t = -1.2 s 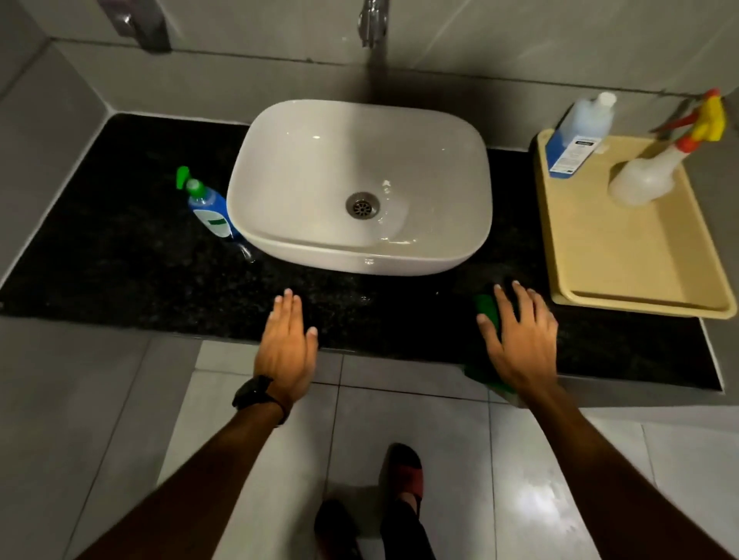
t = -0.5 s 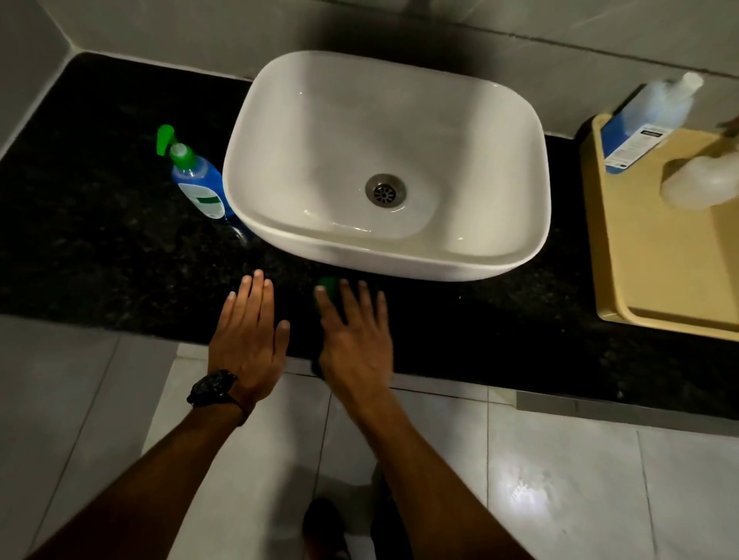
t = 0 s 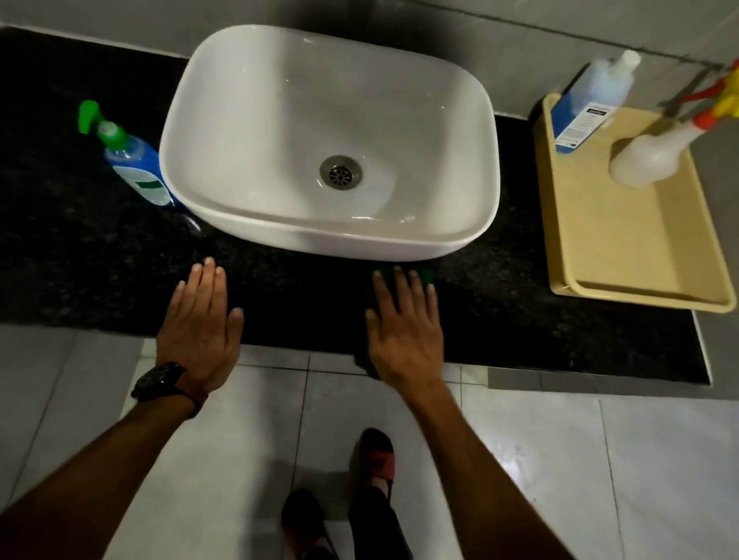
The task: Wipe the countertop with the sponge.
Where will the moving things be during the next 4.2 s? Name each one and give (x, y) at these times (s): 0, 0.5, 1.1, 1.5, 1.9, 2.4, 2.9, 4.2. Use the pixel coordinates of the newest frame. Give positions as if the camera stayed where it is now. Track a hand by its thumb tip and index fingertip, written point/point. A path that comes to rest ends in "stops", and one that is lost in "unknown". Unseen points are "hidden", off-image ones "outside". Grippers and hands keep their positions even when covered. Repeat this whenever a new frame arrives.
green sponge cloth: (401, 307) (487, 294) (258, 287) (455, 290) (471, 286) (262, 285) (331, 309) (659, 244)
left hand: (233, 307)/(214, 271) (233, 306)/(215, 271) (230, 305)/(214, 270) (234, 306)/(215, 271) (232, 306)/(215, 270) (227, 303)/(214, 270) (240, 307)/(214, 274) (619, 217)/(579, 188)
right hand: (373, 309)/(382, 275) (458, 298)/(478, 270) (246, 302)/(243, 262) (426, 295)/(437, 262) (440, 293)/(460, 264) (240, 295)/(244, 260) (322, 313)/(320, 281) (674, 233)/(673, 198)

